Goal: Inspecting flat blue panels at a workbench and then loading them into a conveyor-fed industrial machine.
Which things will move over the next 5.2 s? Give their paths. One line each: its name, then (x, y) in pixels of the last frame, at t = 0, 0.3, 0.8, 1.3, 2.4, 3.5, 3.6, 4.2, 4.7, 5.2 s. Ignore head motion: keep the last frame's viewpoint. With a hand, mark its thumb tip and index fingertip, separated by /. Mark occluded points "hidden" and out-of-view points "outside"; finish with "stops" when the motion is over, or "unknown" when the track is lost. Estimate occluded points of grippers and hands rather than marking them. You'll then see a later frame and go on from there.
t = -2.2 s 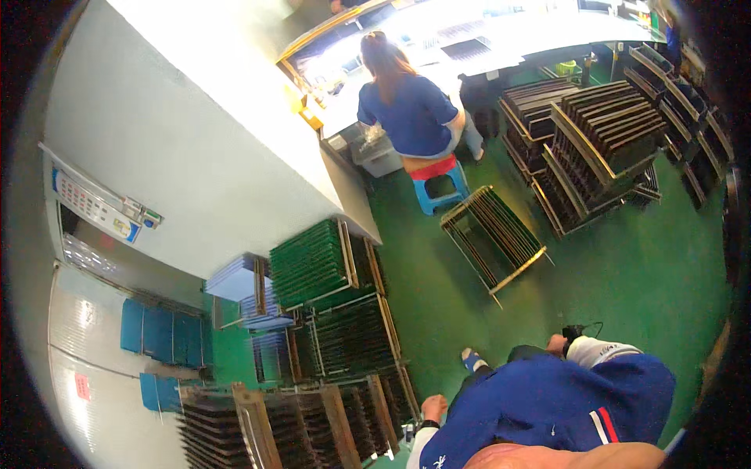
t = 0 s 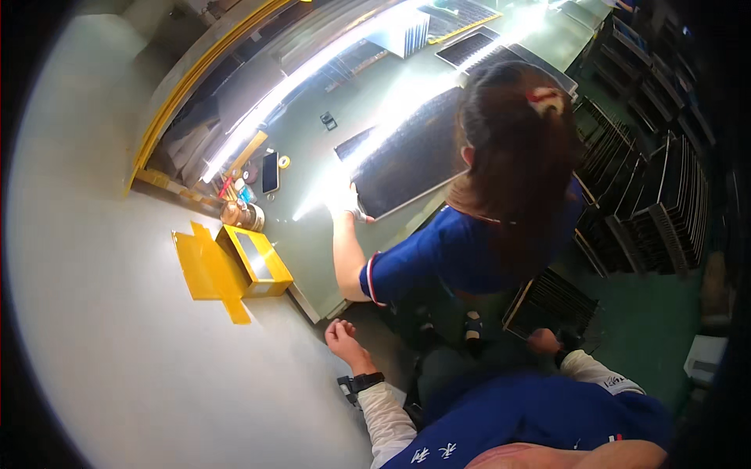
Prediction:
left hand: (343, 323)/(345, 321) (301, 223)/(302, 215) (392, 92)/(380, 67) (413, 93)/(405, 72) (348, 271)/(347, 266) (375, 293)/(359, 276) (375, 292)/(360, 276) (365, 287)/(356, 278) (360, 272)/(348, 269) (322, 264)/(326, 258)
right hand: (530, 341)/(532, 345) (517, 350)/(517, 353) (498, 369)/(497, 372) (490, 379)/(488, 385) (509, 351)/(507, 352) (525, 353)/(525, 354) (525, 354)/(524, 355) (504, 352)/(505, 353) stops

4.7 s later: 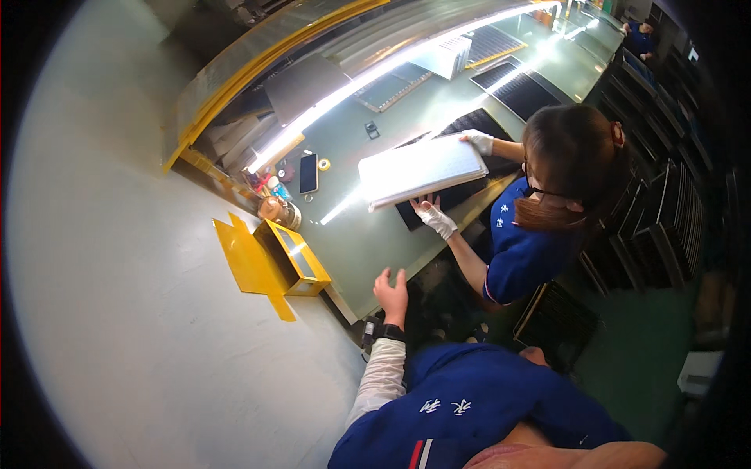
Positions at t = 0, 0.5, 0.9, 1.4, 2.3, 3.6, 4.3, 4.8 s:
left hand: (403, 273)/(389, 270) (368, 263)/(371, 257) (370, 262)/(373, 255) (385, 221)/(386, 215) (382, 240)/(390, 241) stops
right hand: (523, 354)/(523, 357) (520, 357)/(522, 358) (521, 353)/(520, 354) (511, 371)/(512, 369) (519, 357)/(517, 359) stops

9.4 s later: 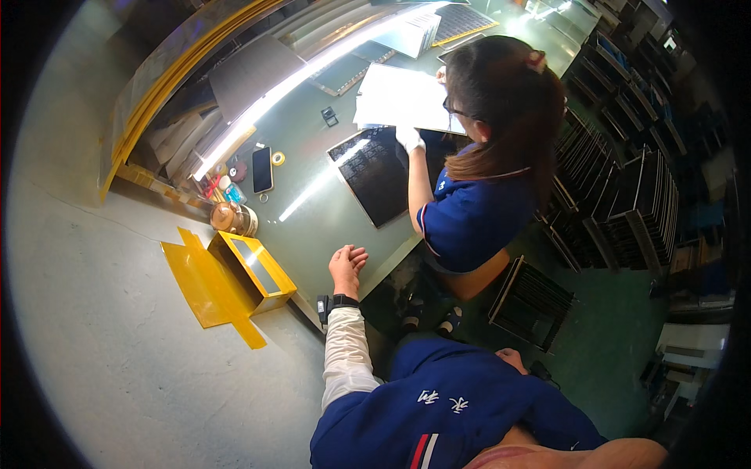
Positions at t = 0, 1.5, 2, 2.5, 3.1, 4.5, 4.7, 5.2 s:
light blue panel with copper edge: hidden (388, 211) (371, 225) (394, 242) (573, 322) (643, 385) (643, 410) (638, 441)
light blue panel with copper edge: hidden (304, 236) (264, 217) (248, 188) (590, 241) (678, 344) (676, 374) (664, 416)
right hand: (497, 354)/(497, 356) (498, 355)/(498, 358) (490, 347)/(489, 347) (493, 328)/(486, 333) (595, 355)/(588, 341) (620, 414)/(621, 401) (618, 435)/(619, 424) (608, 454)/(611, 446)

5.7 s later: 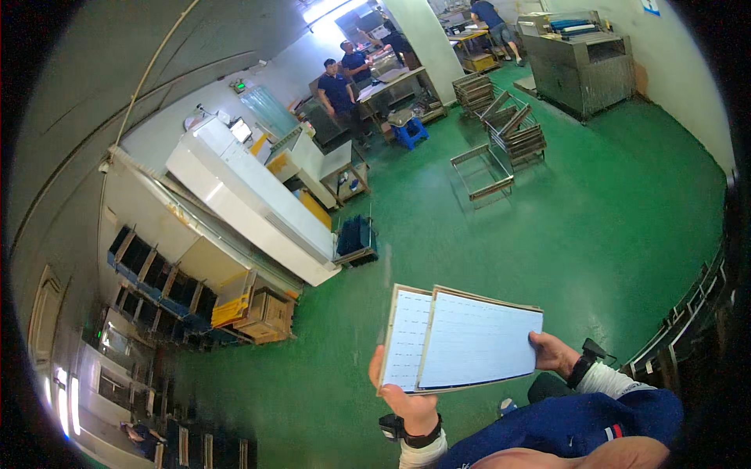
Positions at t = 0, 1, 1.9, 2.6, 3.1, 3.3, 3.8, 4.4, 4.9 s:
light blue panel with copper edge: (481, 340) (408, 178) (435, 114) (402, 144) (347, 182) (339, 182) (354, 139) (344, 126) (338, 127)
light blue panel with copper edge: (407, 338) (377, 177) hidden hidden hidden hidden hidden hidden hidden
left hand: (382, 387)/(379, 347) (378, 163)/(367, 162) (412, 100)/(408, 93) (379, 131)/(374, 131) (324, 169)/(316, 176) (318, 173)/(310, 179) (336, 134)/(326, 137) (346, 128)/(346, 132) (337, 128)/(338, 128)
right hand: (533, 334)/(514, 336) (453, 190)/(446, 202) (463, 126)/(455, 134) (431, 149)/(424, 162) (379, 183)/(374, 195) (368, 180)/(366, 193) (379, 138)/(375, 148) (362, 122)/(360, 130) (352, 123)/(352, 131)

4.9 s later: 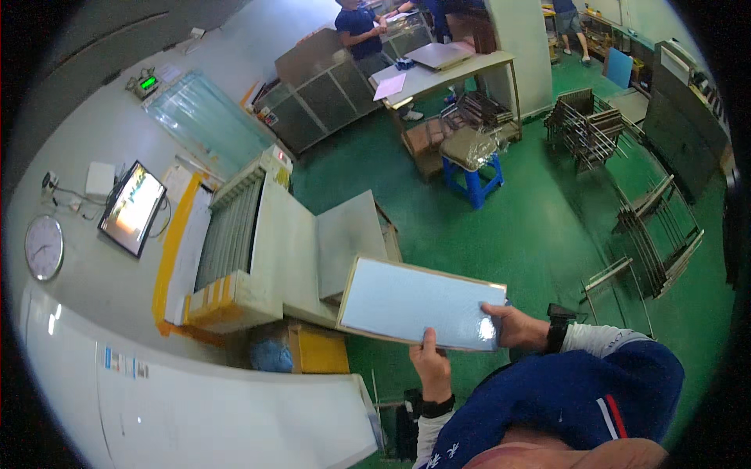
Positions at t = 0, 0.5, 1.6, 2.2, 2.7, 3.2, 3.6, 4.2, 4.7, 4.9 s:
light blue panel with copper edge: (422, 305) (393, 232) (339, 169) (314, 153) (318, 141) (321, 153) (325, 158) (323, 166) (295, 188) (284, 203)
light blue panel with copper edge: hidden hidden hidden hidden hidden (320, 130) (323, 133) (319, 138) (294, 166) (281, 181)
left hand: (430, 331)/(429, 322) (388, 252)/(389, 250) (333, 182)/(340, 182) (310, 159)/(312, 163) (313, 145)/(316, 150) (319, 155)/(317, 160) (322, 161)/(322, 165) (320, 171)/(320, 175) (294, 192)/(293, 197) (285, 207)/(284, 211)
right hand: (485, 306)/(470, 316) (446, 205)/(442, 214) (368, 168)/(371, 171) (344, 146)/(344, 155) (343, 140)/(340, 146) (342, 136)/(342, 143) (344, 136)/(343, 144) (340, 137)/(341, 145) (315, 156)/(317, 163) (303, 169)/(306, 176)

